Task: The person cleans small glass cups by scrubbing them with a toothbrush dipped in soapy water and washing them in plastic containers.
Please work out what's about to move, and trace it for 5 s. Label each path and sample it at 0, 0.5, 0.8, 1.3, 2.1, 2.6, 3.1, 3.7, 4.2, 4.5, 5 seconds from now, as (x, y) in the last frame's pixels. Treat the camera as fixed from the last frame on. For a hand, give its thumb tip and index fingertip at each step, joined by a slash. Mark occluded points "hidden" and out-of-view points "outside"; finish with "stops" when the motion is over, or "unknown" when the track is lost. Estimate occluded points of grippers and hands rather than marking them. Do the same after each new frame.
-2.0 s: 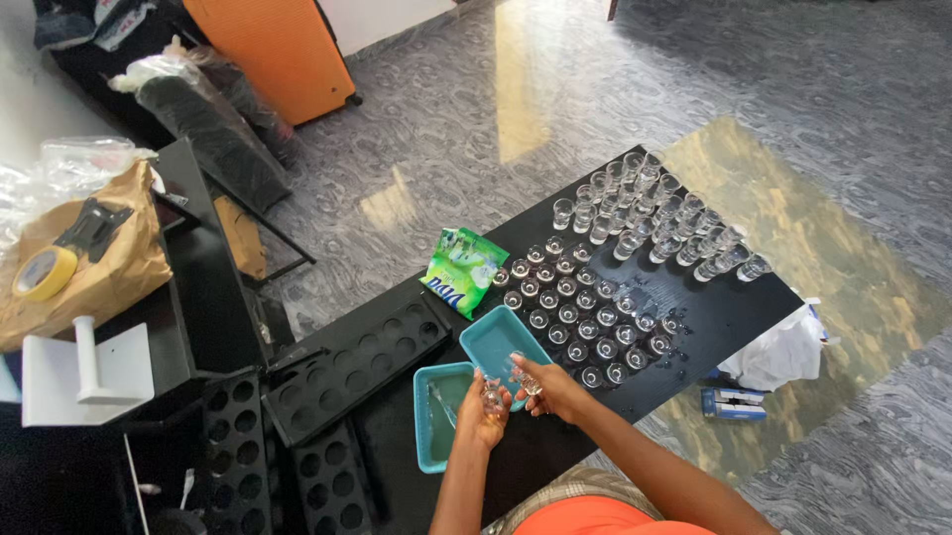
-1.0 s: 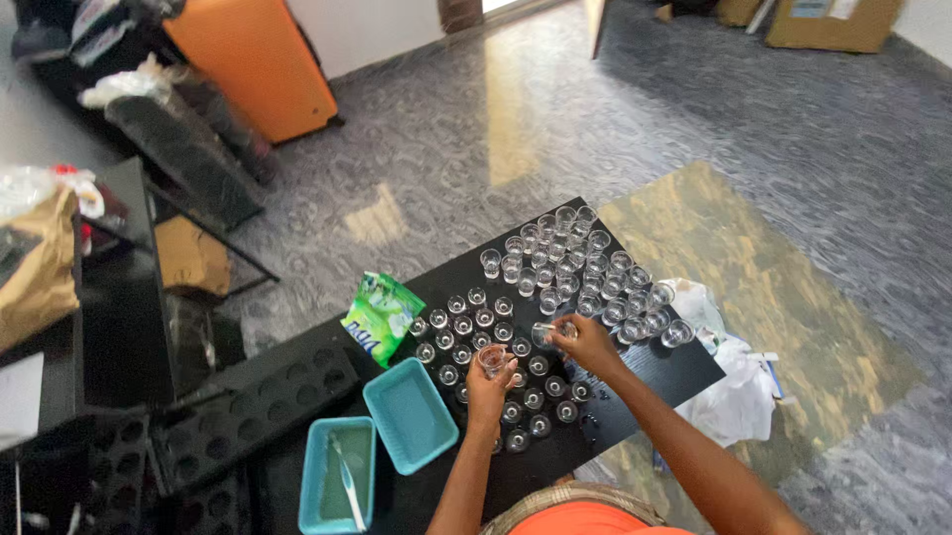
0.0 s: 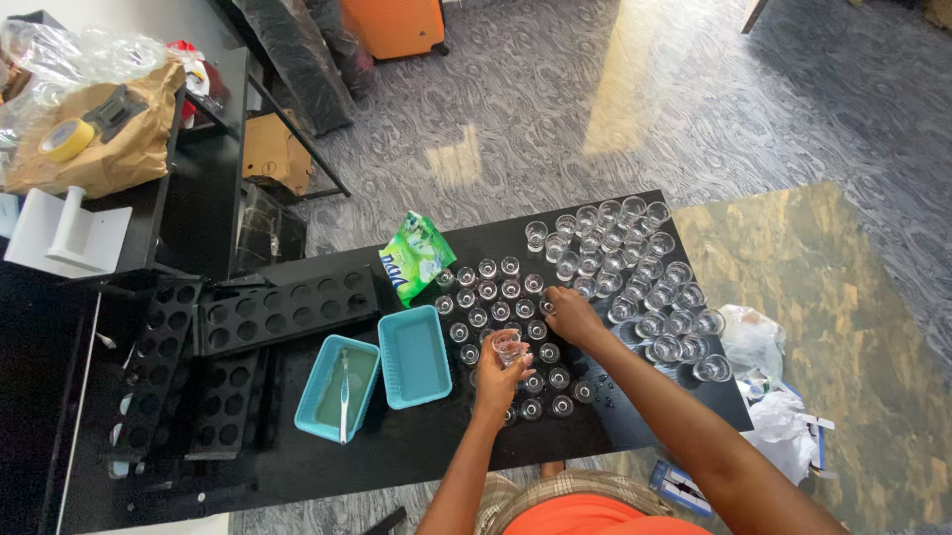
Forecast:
small clear glass cup: (509, 348) (524, 338) (554, 332) (563, 327) stops
small clear glass cup: (583, 288) (583, 288) (583, 288) (583, 288) (583, 288) (579, 285) (567, 308) (511, 372) (502, 377) (500, 377) (466, 368)
small clear glass cup: (567, 266) (567, 266) (567, 266) (567, 266) (567, 266) (567, 266) (567, 266) (567, 266) (571, 259) (576, 267) (531, 307)
left hand: (527, 357)/(514, 334) (531, 334)/(525, 325) (540, 336)/(533, 324) (511, 356)/(514, 349) (522, 368)/(528, 364) (522, 372)/(529, 368) (557, 377)/(535, 351) (538, 376)/(527, 372) (527, 379)/(517, 375) (522, 377)/(510, 375) (475, 369)/(470, 361)
right hand: (549, 317)/(550, 298) (540, 363)/(539, 332) (556, 349)/(561, 323) (571, 334)/(576, 321) (568, 333)/(566, 307) (572, 304)/(580, 295) (579, 311)/(578, 309) (563, 297)/(560, 296) (561, 275)/(571, 270) (568, 274)/(574, 274) (548, 307)/(541, 312)

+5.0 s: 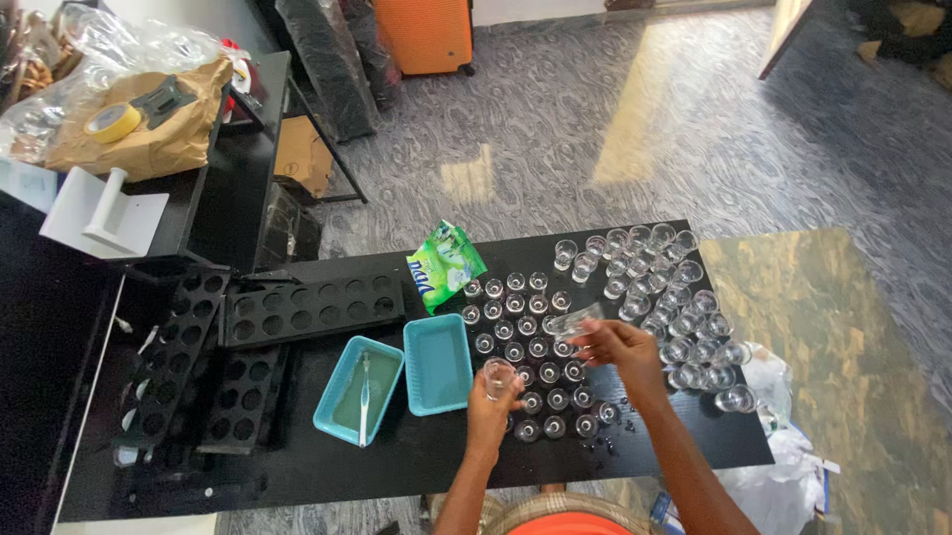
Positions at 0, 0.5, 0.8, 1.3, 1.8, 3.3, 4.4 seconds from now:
small clear glass cup: (498, 379) (384, 393) (338, 405) (323, 399) (321, 378) hidden (364, 381)
small clear glass cup: (574, 322) (430, 380) (378, 388) (366, 366) (355, 368) hidden hidden
white and blue toothbrush: (364, 398) (364, 398) (364, 398) (364, 398) (366, 394) (348, 388) (335, 400)
left hand: (517, 380)/(509, 371) (401, 396)/(395, 380) (352, 408)/(351, 396) (335, 406)/(339, 395) (336, 383)/(331, 372) (379, 400)/(362, 378) (365, 393)/(362, 365)
right hand: (598, 323)/(588, 328) (444, 377)/(446, 381) (379, 392)/(391, 392) (373, 374)/(391, 373) (362, 417)/(381, 413) (343, 404)/(367, 419) (336, 401)/(330, 390)

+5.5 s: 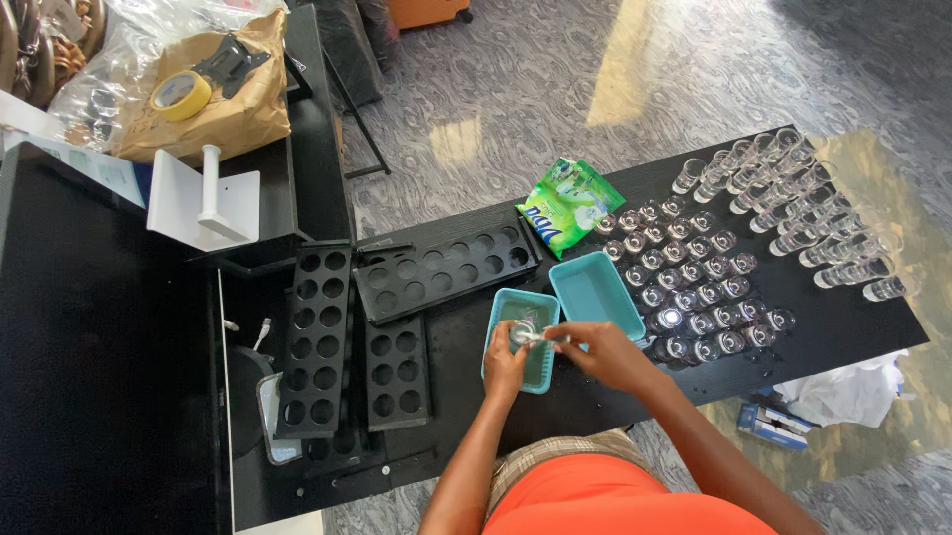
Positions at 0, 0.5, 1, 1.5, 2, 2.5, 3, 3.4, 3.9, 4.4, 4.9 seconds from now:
left hand: (529, 343)/(513, 325) (529, 336)/(516, 316) (526, 335)/(522, 319) (544, 332)/(536, 317) (512, 341)/(517, 319) (527, 335)/(522, 315) (524, 332)/(518, 316) (519, 336)/(517, 315) (523, 340)/(523, 319) stops
right hand: (555, 350)/(542, 336) (565, 351)/(550, 340) (570, 336)/(564, 323) (551, 331)/(550, 316) (558, 350)/(543, 338) (543, 342)/(544, 331) (547, 334)/(544, 324) (554, 351)/(542, 339) (559, 332)/(554, 327) (559, 338)/(554, 327) (548, 344)/(547, 333)

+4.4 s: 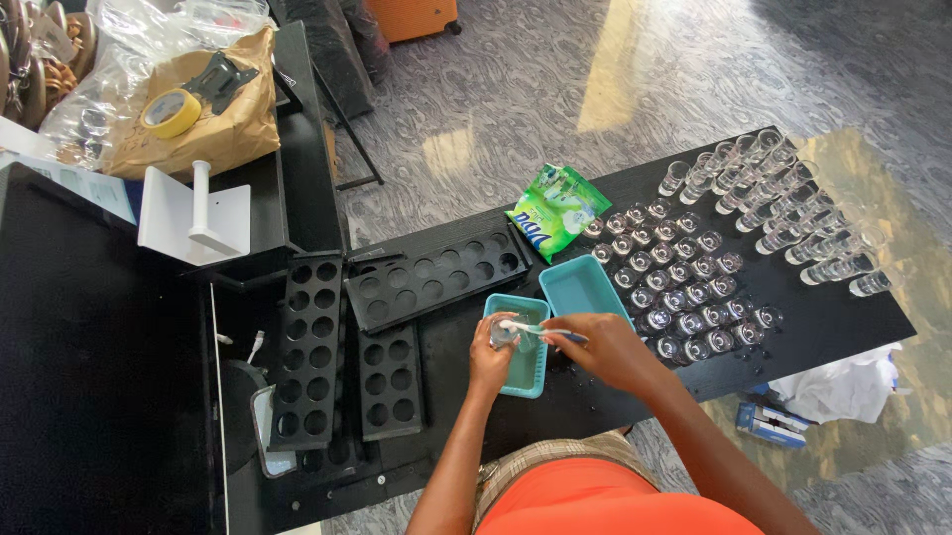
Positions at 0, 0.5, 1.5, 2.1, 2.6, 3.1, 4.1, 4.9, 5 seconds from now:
small clear glass cup: (503, 333) (507, 331) (509, 331) (507, 328) (509, 330) (506, 331) (482, 331) (505, 335) (506, 335)
left hand: (516, 340)/(512, 316) (519, 337)/(518, 317) (515, 340)/(515, 317) (519, 332)/(514, 315) (520, 339)/(517, 317) (519, 337)/(515, 319) (501, 331)/(491, 316) (520, 339)/(509, 322) (519, 342)/(515, 324)
right hand: (550, 338)/(546, 328) (539, 344)/(538, 334) (544, 348)/(542, 337) (545, 340)/(543, 329) (542, 341)/(541, 338) (547, 334)/(546, 337) (558, 330)/(551, 328) (571, 331)/(563, 326) (562, 340)/(557, 333)

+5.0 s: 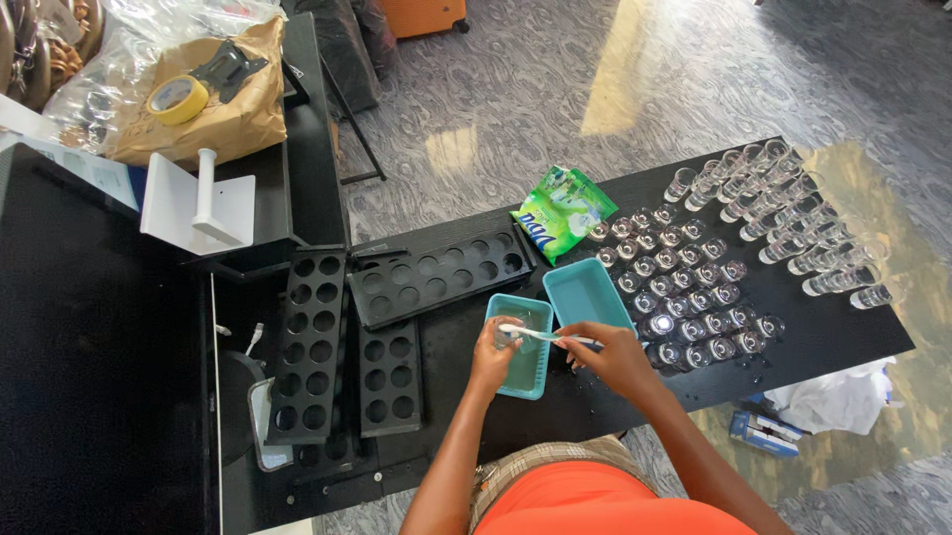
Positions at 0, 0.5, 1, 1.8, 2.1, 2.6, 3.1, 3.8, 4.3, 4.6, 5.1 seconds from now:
small clear glass cup: (507, 334) (501, 334) (506, 344) (507, 347) (512, 342) (515, 353) (517, 354) (610, 276) (601, 286) (587, 278) (585, 288)
white and blue toothbrush: (552, 337) (552, 324) (558, 329) (557, 341) (565, 334) (569, 324) (563, 328) (624, 280) (609, 283) (608, 281) (589, 280)
left hand: (520, 342)/(516, 324) (512, 330)/(499, 313) (512, 331)/(510, 316) (485, 311)/(506, 318) (499, 316)/(502, 314) (512, 323)/(521, 337) (504, 331)/(512, 345) (601, 314)/(584, 291) (576, 313)/(556, 293) (580, 318)/(558, 296) (521, 306)/(523, 306)
right hand: (564, 342)/(559, 335) (568, 333)/(564, 321) (579, 336)/(569, 327) (580, 352)/(571, 346) (587, 343)/(578, 336) (592, 334)/(585, 329) (586, 339)/(578, 333) (655, 303)/(643, 296) (636, 296)/(626, 290) (637, 296)/(625, 291) (618, 296)/(606, 291)

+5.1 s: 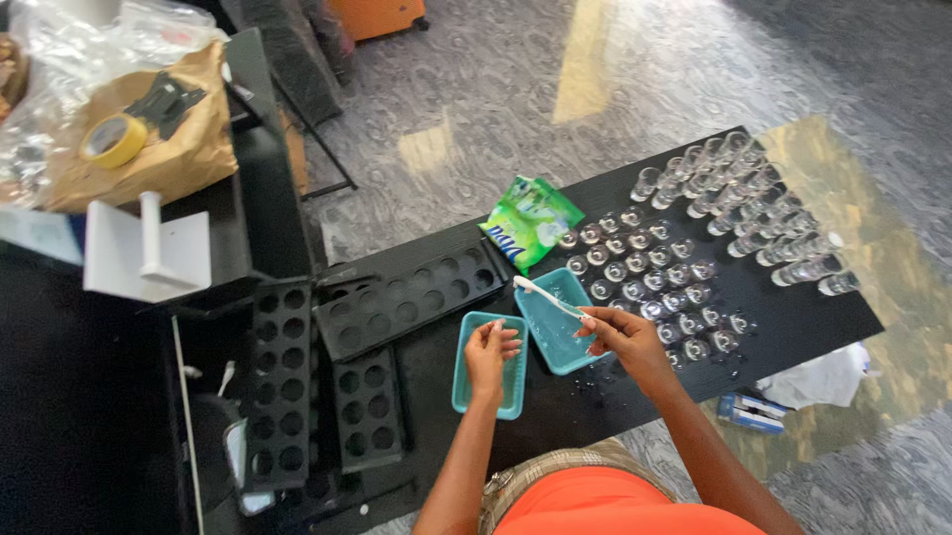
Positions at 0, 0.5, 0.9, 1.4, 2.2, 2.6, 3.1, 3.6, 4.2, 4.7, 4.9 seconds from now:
small clear glass cup: (550, 327) (543, 350) (536, 373) stops
small clear glass cup: (493, 347) (491, 344) (501, 350) (492, 366) (489, 364) (493, 366) (488, 369) (490, 367) (491, 364) (495, 361) (485, 363)
white and blue toothbrush: (561, 305) (531, 327) (549, 340) (529, 377) (522, 377) stops
left hand: (498, 328)/(501, 326) (505, 351)/(499, 349) (519, 358)/(505, 342) (509, 368)/(501, 349) (501, 360)/(499, 343) (503, 363)/(503, 344) (501, 365)/(499, 348) (504, 358)/(500, 345) (501, 362)/(502, 346) (501, 364)/(506, 343) (500, 354)/(498, 342)
right hand: (590, 321)/(579, 314) (563, 342)/(554, 333) (576, 353)/(567, 346) (542, 389)/(532, 366) (528, 391)/(523, 376) (531, 385)/(529, 371) (546, 387)/(532, 379) (537, 380)/(529, 369) (541, 385)/(527, 377) (529, 398)/(523, 377) (536, 385)/(531, 364)

